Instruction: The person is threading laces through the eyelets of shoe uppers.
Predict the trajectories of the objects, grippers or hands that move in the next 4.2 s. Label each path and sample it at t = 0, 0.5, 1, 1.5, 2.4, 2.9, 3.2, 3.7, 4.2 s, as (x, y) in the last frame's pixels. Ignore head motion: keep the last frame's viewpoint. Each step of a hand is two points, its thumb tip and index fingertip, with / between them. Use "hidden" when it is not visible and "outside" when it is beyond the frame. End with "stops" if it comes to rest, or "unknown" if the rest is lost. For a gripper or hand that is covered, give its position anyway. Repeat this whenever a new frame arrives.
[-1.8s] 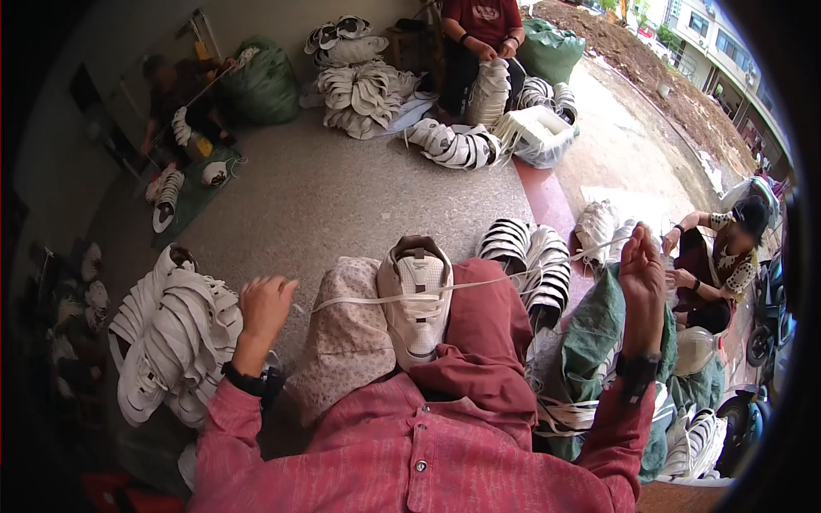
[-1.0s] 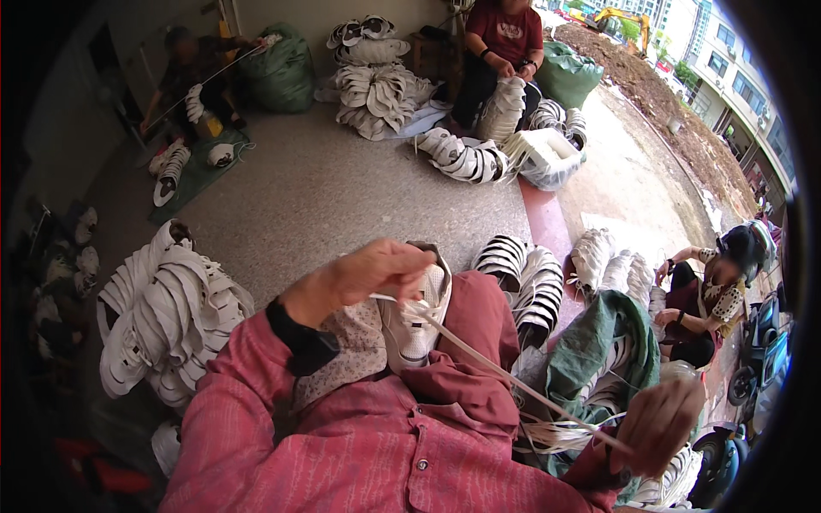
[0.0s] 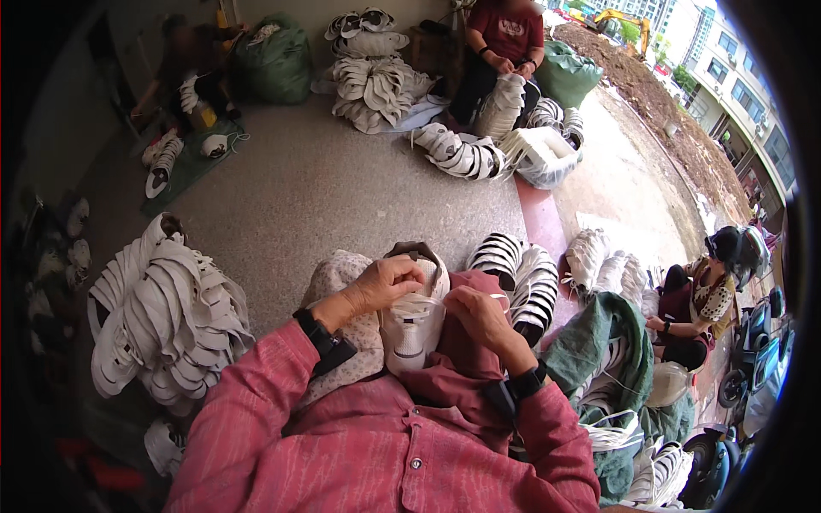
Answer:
white shoelace: (434, 301) (442, 307) (446, 318) (453, 315) (382, 270) (398, 294) (382, 286) (396, 304) (398, 305)
left hand: (421, 289)/(422, 282) (434, 297)/(436, 290) (434, 300)/(437, 293) (434, 303)/(435, 296) (314, 237)/(311, 234) (359, 278)/(380, 280) (313, 263)/(335, 269) (213, 282)/(224, 274) (362, 284)/(372, 280)
right hand: (451, 304)/(450, 303) (455, 301)/(452, 303) (451, 304)/(450, 298) (448, 307)/(446, 288) (448, 296)/(448, 284) (432, 287)/(435, 280) (434, 279)/(435, 273) (604, 309)/(602, 311) (440, 292)/(441, 291)

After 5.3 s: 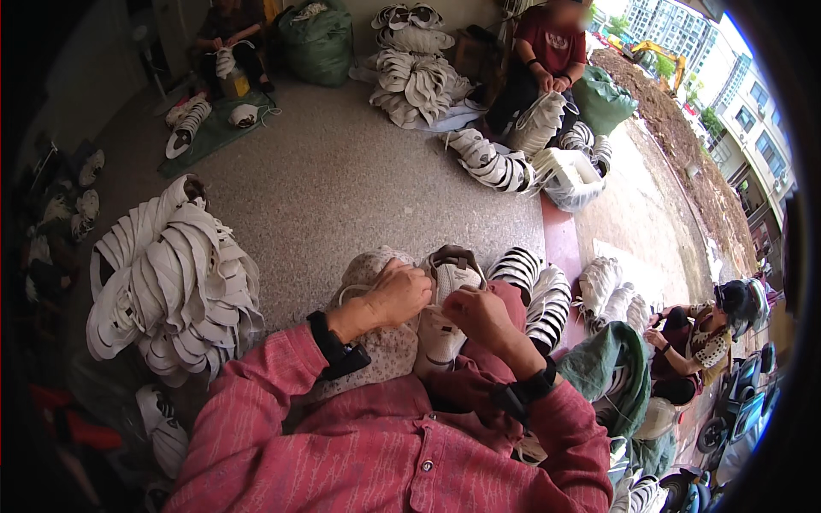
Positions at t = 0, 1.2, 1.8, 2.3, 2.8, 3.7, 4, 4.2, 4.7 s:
white shoelace: (434, 308) (474, 308) (466, 306) (473, 308) (457, 304) (446, 305) (457, 307) (462, 311) (459, 318)
left hand: (426, 298)/(418, 297) (441, 308)/(431, 297) (435, 303)/(423, 304) (435, 302)/(420, 305) (412, 308)/(401, 305) (417, 304)/(417, 292) (448, 319)/(458, 303) (444, 326)/(456, 311) (439, 338)/(440, 324)
right hand: (449, 312)/(450, 307) (492, 253)/(482, 257) (492, 305)/(493, 302) (536, 265)/(526, 283) (527, 286)/(530, 274) (471, 316)/(469, 308) (466, 320)/(468, 313) (456, 342)/(458, 333) (472, 330)/(475, 322)

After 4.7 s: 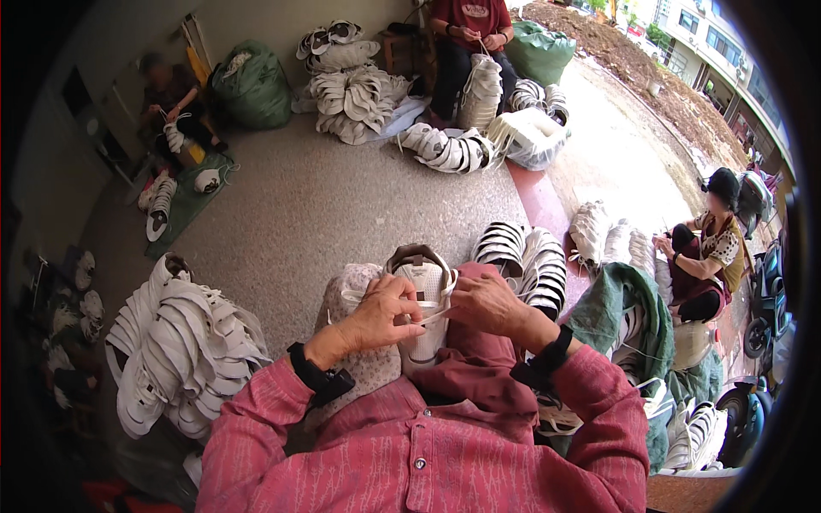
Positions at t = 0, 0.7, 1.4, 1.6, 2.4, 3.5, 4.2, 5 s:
white shoelace: (434, 312) (424, 320) (441, 338) (455, 330) (457, 360) (393, 312) (428, 308) (402, 312)
left hand: (418, 336)/(415, 323) (438, 370)/(427, 364) (448, 376)/(431, 374) (474, 389)/(464, 381) (446, 388)/(438, 399) (148, 321)/(154, 304) (384, 297)/(395, 305) (394, 275)/(403, 280)
right hand: (451, 319)/(452, 311) (440, 302)/(453, 313) (476, 327)/(484, 333) (500, 400)/(517, 400) (508, 309)/(507, 316) (616, 251)/(606, 250) (469, 283)/(466, 281) (435, 296)/(433, 295)

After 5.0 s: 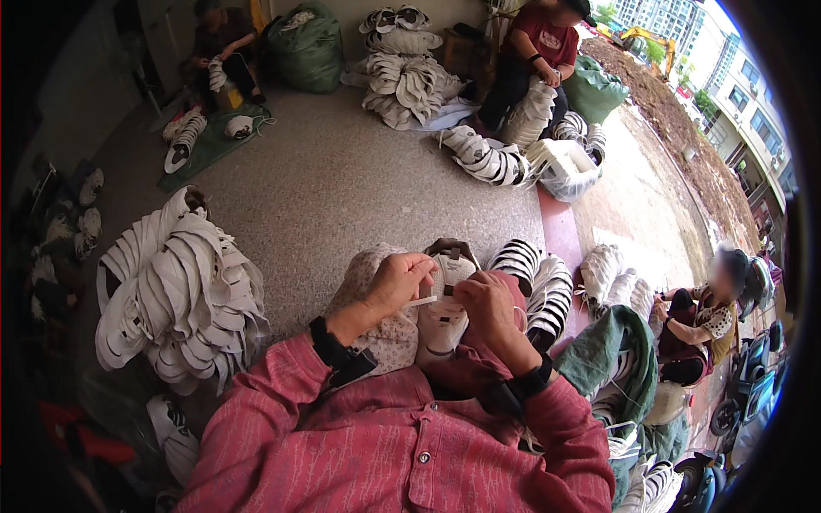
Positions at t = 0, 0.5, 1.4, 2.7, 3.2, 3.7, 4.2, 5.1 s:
white shoe upper: (444, 304) (441, 305) (468, 308) (445, 306) stops
white shoelace: (426, 301) (431, 300) (400, 266) (371, 286) (403, 302) (411, 287) (422, 298) (424, 294)
left hand: (430, 264)/(435, 271) (414, 275)/(424, 281) (301, 223)/(319, 220) (435, 293)/(436, 290) (429, 281)/(422, 284) (393, 254)/(391, 261) (456, 259)/(461, 249) (445, 256)/(448, 253)
right hand: (461, 294)/(459, 292) (455, 289)/(453, 286) (471, 233)/(452, 233) (458, 289)/(459, 288) (458, 287)/(460, 284) (463, 284)/(465, 283) (467, 280)/(467, 283) (473, 275)/(473, 280)

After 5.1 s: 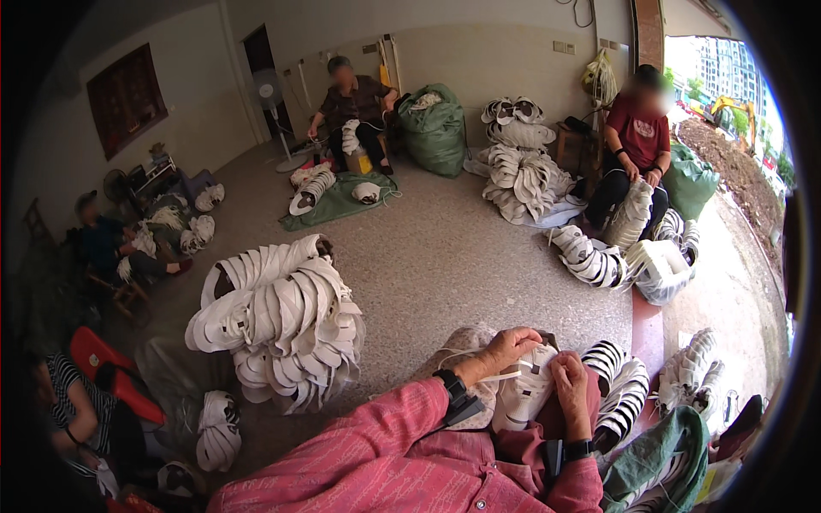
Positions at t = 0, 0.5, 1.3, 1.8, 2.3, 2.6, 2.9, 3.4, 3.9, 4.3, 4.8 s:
white shoelace: (511, 374) (506, 372) (516, 372) (504, 376) (521, 371) (523, 367) (524, 373) (523, 375) (528, 375) stops
left hand: (536, 344)/(539, 342) (529, 347)/(530, 342) (515, 364)/(512, 365) (527, 367)/(525, 363) (527, 364)/(531, 354) (523, 365)/(526, 358) stops
right hand: (557, 364)/(556, 369) (552, 366)/(553, 367) (548, 367)/(551, 367) (544, 373)/(547, 371) (542, 373)/(548, 369) (541, 375)/(549, 370) (540, 375)/(548, 372) (542, 375)/(549, 372) (549, 378)/(548, 378) (544, 371)/(545, 374) (542, 366)/(542, 373)

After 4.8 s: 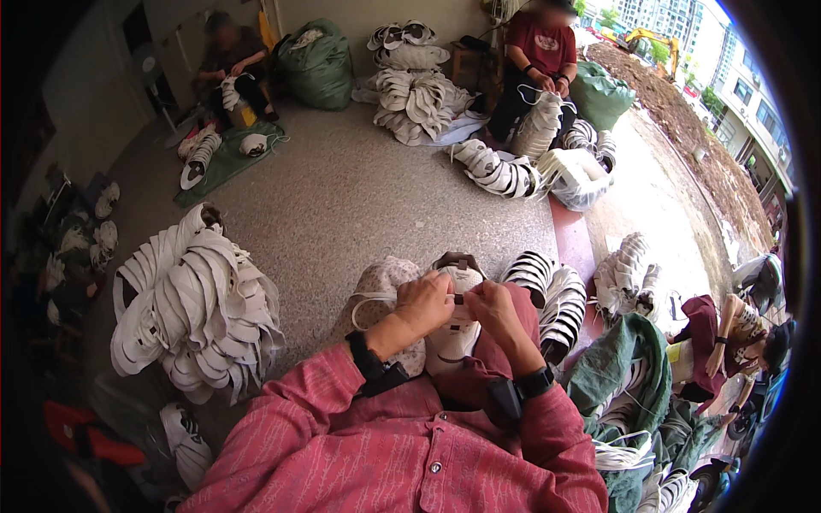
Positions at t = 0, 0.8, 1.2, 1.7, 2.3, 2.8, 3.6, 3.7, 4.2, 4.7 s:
white shoelace: (455, 304) (483, 301) (486, 304) (483, 308) (475, 310) (474, 313) (472, 310) (458, 283) (437, 290) (438, 295)
left hand: (448, 298)/(444, 290) (436, 283)/(426, 280) (412, 277)/(395, 285) (455, 289)/(454, 279) (468, 303)/(470, 298) (466, 303)/(469, 298) (456, 262)/(453, 259) (416, 209)/(413, 208) (354, 227)/(351, 226) (391, 301)/(392, 301)
right hand: (467, 293)/(468, 300) (619, 319)/(616, 314) (642, 327)/(641, 318) (578, 304)/(579, 295) (491, 311)/(491, 313) (484, 306)/(484, 306) (485, 306)/(482, 292) (485, 305)/(480, 292) (502, 304)/(495, 299) (486, 304)/(488, 299)

